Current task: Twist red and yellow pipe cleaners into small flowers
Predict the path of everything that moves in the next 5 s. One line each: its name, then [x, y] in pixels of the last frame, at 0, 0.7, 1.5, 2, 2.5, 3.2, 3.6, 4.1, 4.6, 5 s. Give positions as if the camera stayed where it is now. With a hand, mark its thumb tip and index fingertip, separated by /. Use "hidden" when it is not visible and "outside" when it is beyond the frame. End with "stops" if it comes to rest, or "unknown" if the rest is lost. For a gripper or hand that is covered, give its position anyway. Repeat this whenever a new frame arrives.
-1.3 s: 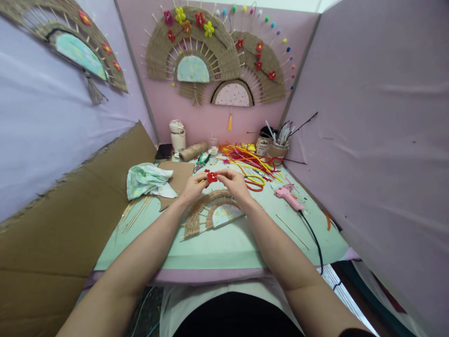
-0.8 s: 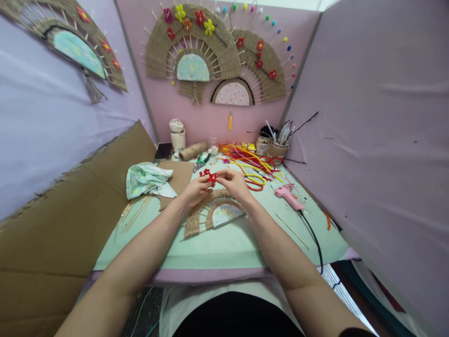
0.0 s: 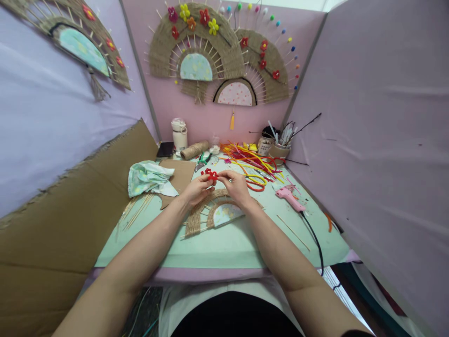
red pipe cleaner flower: [213, 177] [213, 181] [212, 185] [213, 198] [215, 181] [214, 173] [214, 181] stops
left hand: [215, 180]/[216, 178] [215, 182]/[216, 178] [213, 187]/[214, 185] [211, 202]/[214, 201] [214, 183]/[215, 182] [214, 176]/[215, 172] [216, 182]/[218, 181] [212, 180]/[215, 178] [215, 179]/[219, 180] [211, 180]/[216, 182]
right hand: [218, 176]/[216, 177] [219, 177]/[214, 175] [220, 176]/[214, 174] [216, 193]/[211, 194] [221, 174]/[216, 172] [216, 176]/[217, 183] [216, 183]/[219, 188] [217, 176]/[222, 183] stops

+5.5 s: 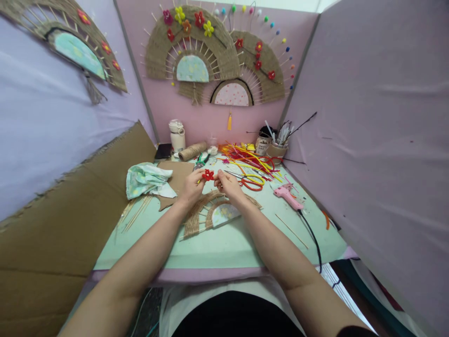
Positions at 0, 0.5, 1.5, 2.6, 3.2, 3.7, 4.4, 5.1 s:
red pipe cleaner flower: [208, 175] [215, 174] [215, 186] [216, 185] [214, 179] [214, 180] [212, 181] [215, 184]
left hand: [207, 176]/[212, 176] [212, 175]/[211, 178] [213, 182]/[214, 185] [215, 183]/[216, 183] [217, 178]/[213, 178] [216, 180]/[214, 179] [212, 181]/[212, 180] [217, 184]/[216, 185]
right hand: [219, 169]/[214, 179] [220, 174]/[220, 179] [218, 181]/[217, 183] [219, 182]/[218, 185] [219, 175]/[217, 178] [218, 178]/[218, 182] [215, 181]/[214, 181] [218, 184]/[218, 187]

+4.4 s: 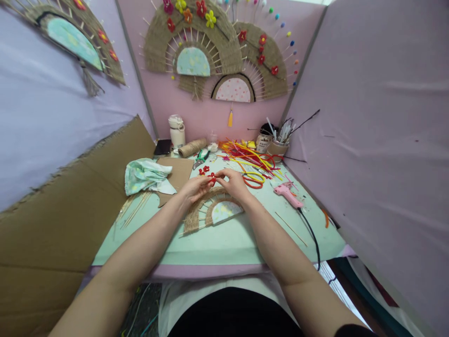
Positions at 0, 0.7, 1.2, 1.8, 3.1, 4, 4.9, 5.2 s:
left hand: [212, 178]/[212, 177] [217, 181]/[216, 183] [216, 181]/[216, 181] [213, 178]/[214, 177] [212, 176]/[212, 182] [215, 180]/[216, 183] [216, 181]/[215, 187] [215, 185]/[218, 189]

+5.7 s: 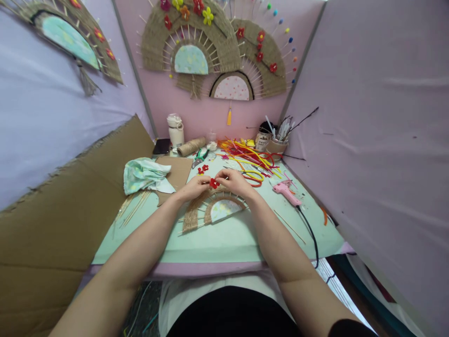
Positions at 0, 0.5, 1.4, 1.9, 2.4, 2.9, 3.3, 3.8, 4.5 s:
red pipe cleaner flower: [214, 183] [212, 177] [212, 179] [212, 176] [210, 173] [209, 173] [209, 171] stops
left hand: [217, 185]/[216, 189] [215, 181]/[216, 182] [215, 180]/[213, 184] [213, 180]/[216, 179] [211, 177]/[214, 177] [210, 176]/[213, 179] [210, 173]/[213, 173] stops
right hand: [216, 179]/[215, 181] [217, 172]/[213, 171] [215, 177]/[215, 180] [215, 173]/[215, 178] [215, 171]/[216, 177] [213, 176]/[215, 179] [212, 174]/[212, 177] [209, 174]/[210, 178] [212, 173]/[212, 179]

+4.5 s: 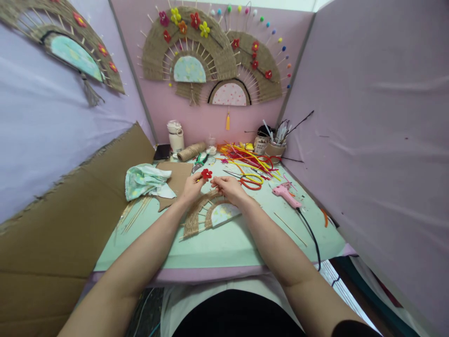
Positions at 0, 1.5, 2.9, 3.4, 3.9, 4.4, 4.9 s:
red pipe cleaner flower: [206, 175] [215, 198] [201, 213] [203, 188] [210, 179] stops
left hand: [209, 177]/[211, 176] [213, 201]/[212, 206] [207, 177]/[204, 179] [203, 174]/[203, 177] [214, 180]/[214, 175] [210, 178]/[213, 179] [211, 180]/[214, 183]
right hand: [212, 177]/[212, 183] [212, 188]/[220, 194] [209, 195]/[210, 195] [205, 184]/[206, 186] [211, 180]/[214, 178] [216, 173]/[216, 174] [214, 178]/[214, 180]

